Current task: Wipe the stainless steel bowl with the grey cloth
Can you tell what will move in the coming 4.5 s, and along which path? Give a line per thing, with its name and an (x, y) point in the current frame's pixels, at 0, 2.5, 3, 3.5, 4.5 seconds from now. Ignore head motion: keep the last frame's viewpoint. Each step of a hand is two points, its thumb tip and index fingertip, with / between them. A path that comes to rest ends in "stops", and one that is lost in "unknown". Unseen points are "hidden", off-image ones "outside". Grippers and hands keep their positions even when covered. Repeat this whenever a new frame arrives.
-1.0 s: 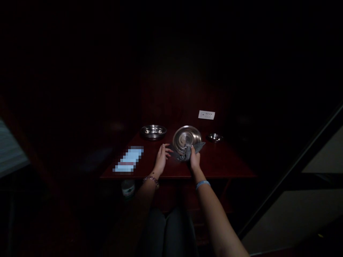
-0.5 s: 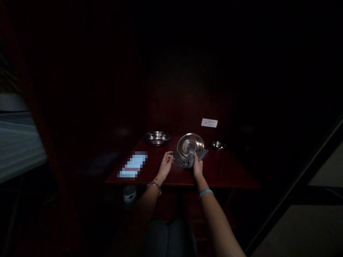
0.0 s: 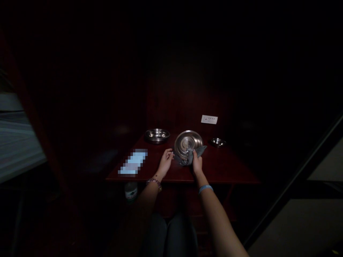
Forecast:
stainless steel bowl: (189, 145) (183, 151) (178, 146) stops
grey cloth: (190, 156) (191, 155) (184, 156) (185, 160) (182, 163)
left hand: (174, 154)/(173, 151) (177, 156)/(178, 157) (175, 154)/(175, 152) (178, 158)/(179, 156) (175, 156)/(177, 155)
right hand: (194, 151)/(191, 153) (189, 152)/(189, 155) (181, 154)/(183, 157) (183, 156)/(182, 156) (180, 159)/(181, 162)

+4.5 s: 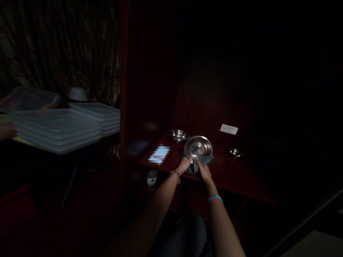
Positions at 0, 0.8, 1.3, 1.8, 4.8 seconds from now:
stainless steel bowl: (198, 149) (198, 149) (198, 150) (199, 150) (198, 156)
grey cloth: (199, 164) (200, 163) (201, 163) (201, 163) (208, 151)

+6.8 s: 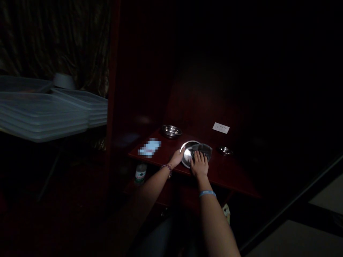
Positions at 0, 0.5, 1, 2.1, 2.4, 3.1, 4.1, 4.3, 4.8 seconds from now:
grey cloth: (201, 151) (195, 155) (192, 155) (195, 155) (195, 156) (190, 157) (200, 158) (197, 160) (199, 161)
left hand: (185, 147)/(188, 150) (185, 148)/(186, 148) (189, 149)/(187, 155) (188, 150)/(190, 155) (189, 149)/(190, 154) (184, 147)/(185, 151) (185, 152)/(187, 150) (187, 152)/(188, 149) (192, 156)/(190, 150)
right hand: (191, 159)/(195, 152) (187, 164)/(191, 156) (178, 164)/(189, 150) (181, 164)/(190, 152) (182, 164)/(191, 152) (177, 164)/(181, 155) (189, 163)/(194, 158) (187, 163)/(193, 159) (188, 161)/(195, 158)

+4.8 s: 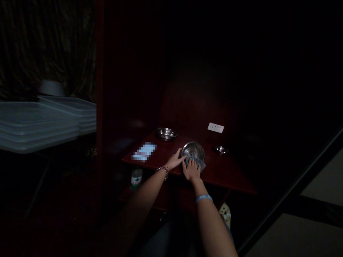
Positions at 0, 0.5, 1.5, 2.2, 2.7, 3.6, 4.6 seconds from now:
stainless steel bowl: (192, 153) (189, 154) (191, 153) (186, 153) (190, 153) (189, 153) (185, 150)
grey cloth: (195, 162) (188, 161) (193, 161) (194, 156) (195, 160) (191, 160) (194, 155)
left hand: (187, 157)/(185, 151) (181, 149)/(183, 150) (184, 153)/(183, 150) (179, 147)/(181, 147) (186, 154)/(184, 149) (181, 151)/(183, 150) (175, 146)/(178, 144)
right hand: (183, 162)/(191, 159) (178, 163)/(182, 159) (181, 164)/(188, 160) (185, 163)/(188, 158) (184, 164)/(189, 160) (179, 165)/(184, 160) (186, 165)/(187, 157)

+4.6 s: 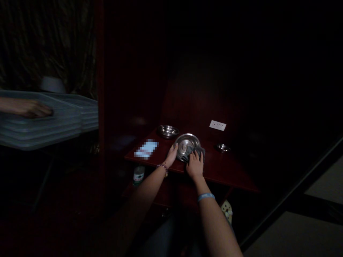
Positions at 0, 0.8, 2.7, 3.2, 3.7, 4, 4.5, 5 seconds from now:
grey cloth: (196, 153) (192, 154) (191, 159) (195, 158) (197, 157) (197, 158) (200, 154) (197, 156)
right hand: (188, 163)/(189, 154) (193, 157)/(194, 152) (191, 155)/(193, 153) (197, 153)/(202, 153) (203, 155)/(206, 151) (206, 156)/(206, 152) (204, 152)/(208, 150) (196, 153)/(196, 155)

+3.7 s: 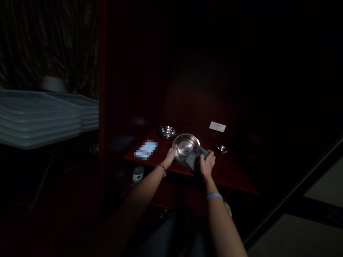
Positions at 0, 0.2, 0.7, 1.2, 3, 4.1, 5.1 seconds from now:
stainless steel bowl: (187, 149) (187, 149) (187, 149) (189, 151) (195, 152) stops
grey cloth: (196, 158) (197, 159) (200, 155) (196, 157) (195, 164) (196, 165) hidden
right hand: (203, 156)/(205, 152) (205, 157)/(206, 153) (204, 153)/(208, 151) (196, 154)/(196, 156) (195, 159)/(194, 160) (193, 161)/(192, 162) unknown

